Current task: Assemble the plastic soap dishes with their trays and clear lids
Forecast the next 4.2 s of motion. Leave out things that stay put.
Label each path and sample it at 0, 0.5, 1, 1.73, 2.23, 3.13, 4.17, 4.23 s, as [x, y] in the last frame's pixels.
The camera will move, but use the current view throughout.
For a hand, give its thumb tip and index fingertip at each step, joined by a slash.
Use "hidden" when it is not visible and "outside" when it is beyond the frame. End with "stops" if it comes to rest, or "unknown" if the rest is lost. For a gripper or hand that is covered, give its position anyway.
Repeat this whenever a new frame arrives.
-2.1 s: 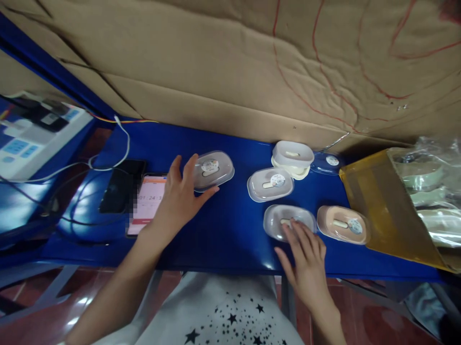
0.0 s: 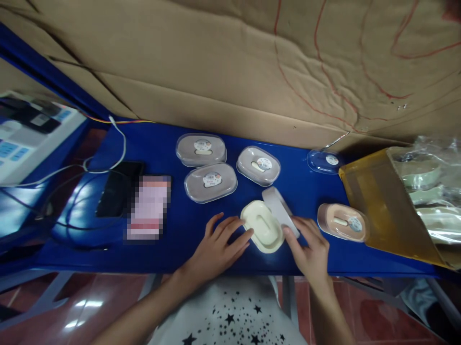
gray slotted soap dish: [281, 212] [291, 193] [257, 213] [242, 224] [245, 223] [247, 228] [281, 212] [281, 212]
clear lid with sticker: [211, 181] [211, 181] [211, 181] [211, 181] [211, 181] [211, 181] [222, 187] [223, 185]
clear lid with sticker: [325, 162] [325, 162] [325, 162] [321, 164] [301, 181] [245, 227] [292, 195] [294, 189]
cream oval tray: [261, 226] [251, 231] [242, 228] hidden hidden hidden hidden hidden
left hand: [244, 238]/[252, 231] [235, 252]/[238, 248] [237, 233]/[237, 217] [231, 238]/[236, 228] [233, 240]/[234, 212] [234, 248]/[235, 210] [221, 194]/[217, 177] [225, 193]/[222, 175]
right hand: [286, 229]/[283, 221] [286, 213]/[288, 195] [266, 238]/[251, 227] [312, 182]/[315, 164] unknown

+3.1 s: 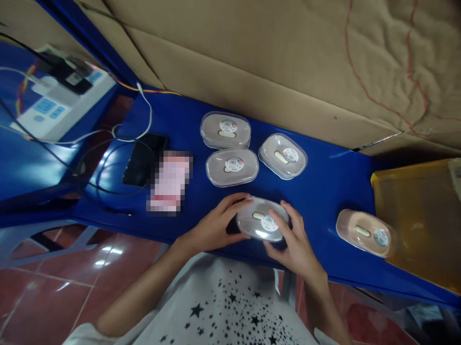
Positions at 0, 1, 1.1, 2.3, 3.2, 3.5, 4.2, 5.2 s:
gray slotted soap dish: [225, 131] [225, 131] [225, 131] [240, 135] [249, 142] stops
gray slotted soap dish: [232, 168] [232, 168] [232, 168] [232, 168] [232, 168] [232, 168] [241, 189] [252, 174]
gray slotted soap dish: [282, 156] [282, 156] [282, 156] [290, 159] [295, 156] [296, 157] [299, 155] [309, 150]
gray slotted soap dish: [262, 219] [301, 210] [301, 210] [301, 210] [301, 210] [301, 210] [301, 210] [312, 200]
clear lid with sticker: [233, 166] [247, 175] [248, 174] [309, 202] stops
clear lid with sticker: [264, 219] [322, 196] [326, 191] [359, 187] stops
left hand: [246, 236]/[254, 200] [241, 181]/[240, 162] [246, 180]/[245, 161] [235, 149]/[238, 139] [249, 154]/[252, 148] [228, 173]/[230, 156] [245, 212]/[253, 197] [251, 192]/[271, 182]
right hand: [269, 237]/[270, 210] [318, 211]/[324, 189] [320, 205]/[326, 184] [290, 171]/[286, 159] [299, 171]/[289, 158] [297, 171]/[288, 158] [305, 168]/[294, 154] [317, 219]/[310, 198]

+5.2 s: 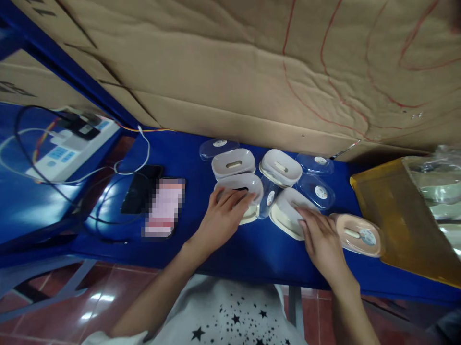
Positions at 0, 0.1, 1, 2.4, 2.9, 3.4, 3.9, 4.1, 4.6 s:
gray slotted soap dish: [233, 164] [233, 164] [233, 164] [235, 160] [241, 155] [248, 156] [247, 161] [241, 162] [241, 162]
gray slotted soap dish: [239, 191] [244, 190] [236, 204] [236, 204] [236, 204] [236, 204] [236, 204] [238, 201] [254, 186]
gray slotted soap dish: [282, 167] [282, 167] [282, 167] hidden hidden hidden [311, 156] [313, 161] [313, 161]
gray slotted soap dish: [297, 208] [300, 198] [324, 193] stops
peach slotted soap dish: [357, 235] [357, 235] [357, 235] [280, 158] [282, 166] [290, 164] [300, 159] [287, 163] [287, 163]
clear lid with sticker: [359, 235] [359, 235] [352, 217] [353, 233] stops
cream oval tray: [285, 223] [285, 223] [285, 223] [285, 223] [285, 223] [285, 223] [285, 223] [285, 223] [281, 256]
cream oval tray: [249, 216] [249, 216] [230, 213] [222, 220] stops
left hand: [239, 207]/[256, 196] [244, 206]/[261, 194] [254, 234]/[268, 230] [232, 170]/[230, 158] [230, 164]/[231, 161] [240, 175]/[244, 169] [237, 176]/[241, 168] [238, 211]/[240, 189] [245, 205]/[247, 182]
right hand: [303, 225]/[294, 206] [309, 220]/[302, 200] [347, 234]/[357, 214] [277, 164]/[276, 153] [279, 172]/[288, 151] [291, 164]/[296, 149] [316, 156]/[317, 140] [335, 175]/[335, 154] [281, 247]/[273, 234]

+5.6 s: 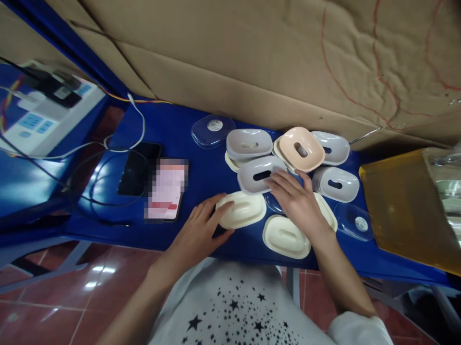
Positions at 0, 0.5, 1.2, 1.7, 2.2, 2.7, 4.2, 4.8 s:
gray slotted soap dish: [261, 174] [235, 193] [226, 197] [235, 201] [235, 200] [238, 199] [226, 175] [226, 175]
clear lid with sticker: [277, 200] [277, 200] [268, 185] [237, 200] [237, 200] [241, 201] [214, 166] [214, 166]
cream oval tray: [287, 237] [287, 237] [287, 237] [287, 237] [287, 237] [287, 237] [287, 236] [254, 215]
cream oval tray: [323, 214] [323, 214] [323, 214] [323, 214] [323, 214] [323, 214] [315, 210] [299, 208]
left hand: [230, 224]/[234, 204] [230, 213]/[230, 190] [213, 214]/[217, 188] [226, 216]/[229, 182] [227, 217]/[231, 182] [230, 215]/[234, 182] [269, 252]/[280, 241] [239, 229]/[242, 226]
right hand: [278, 195]/[262, 184] [252, 213]/[239, 205] [269, 203]/[274, 177] [250, 221]/[236, 201] [249, 222]/[231, 201] [246, 223]/[235, 201] [306, 230]/[309, 212] [301, 224]/[304, 202]

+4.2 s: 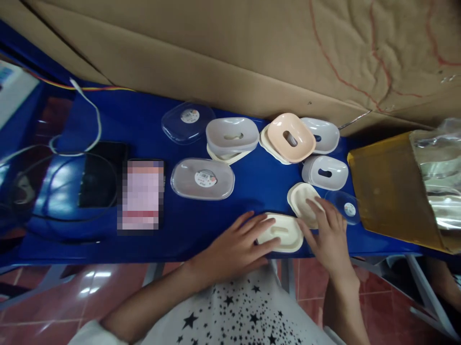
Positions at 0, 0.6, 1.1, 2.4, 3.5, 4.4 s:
gray slotted soap dish: [325, 172] [325, 172] [325, 172] [325, 172] [254, 203] [242, 210]
clear lid with sticker: [344, 207] [344, 207] [330, 217] [329, 208] [347, 217] [342, 208]
cream oval tray: [279, 233] [244, 214] [231, 205] [230, 206] [237, 223] hidden
cream oval tray: [306, 204] [291, 205] [297, 225] stops
left hand: [262, 250]/[272, 238] [229, 230]/[232, 226] [261, 229]/[273, 219] [239, 223]/[246, 202] [241, 227]/[231, 190] [231, 225]/[237, 206]
right hand: [298, 222]/[300, 204] [292, 217]/[294, 195] [329, 230]/[340, 211] [335, 224]/[337, 210] [264, 223]/[249, 215] [330, 220]/[344, 201]

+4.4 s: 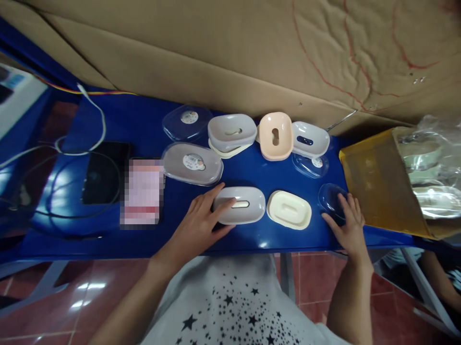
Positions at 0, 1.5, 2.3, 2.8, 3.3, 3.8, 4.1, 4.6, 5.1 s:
gray slotted soap dish: [310, 140] [310, 140] [313, 140] [334, 152] [247, 210] [241, 212] [241, 212] [248, 214] [242, 219]
gray slotted soap dish: [240, 204] [241, 203] [291, 176] stops
clear lid with sticker: [310, 164] [310, 164] [310, 164] [310, 164] [310, 164] [310, 164] [310, 164] [323, 217] [238, 220]
clear lid with sticker: [336, 201] [240, 202] [293, 175] stops
cream oval tray: [289, 210] [289, 210] [242, 212] [244, 211] hidden hidden hidden hidden hidden
left hand: [229, 220]/[235, 201] [233, 218]/[231, 188] [242, 237]/[249, 224] [233, 227]/[242, 209] [233, 229]/[240, 203] [227, 228]/[237, 212] [230, 229]/[238, 211] [231, 228]/[242, 201] [232, 231]/[237, 197]
right hand: [325, 215]/[338, 196] [250, 230]/[246, 199] [310, 175]/[304, 160] [334, 170]/[333, 159] [260, 234]/[243, 229] [247, 236]/[239, 234] [309, 191]/[309, 174] [318, 231]/[333, 213] [252, 237]/[242, 222]

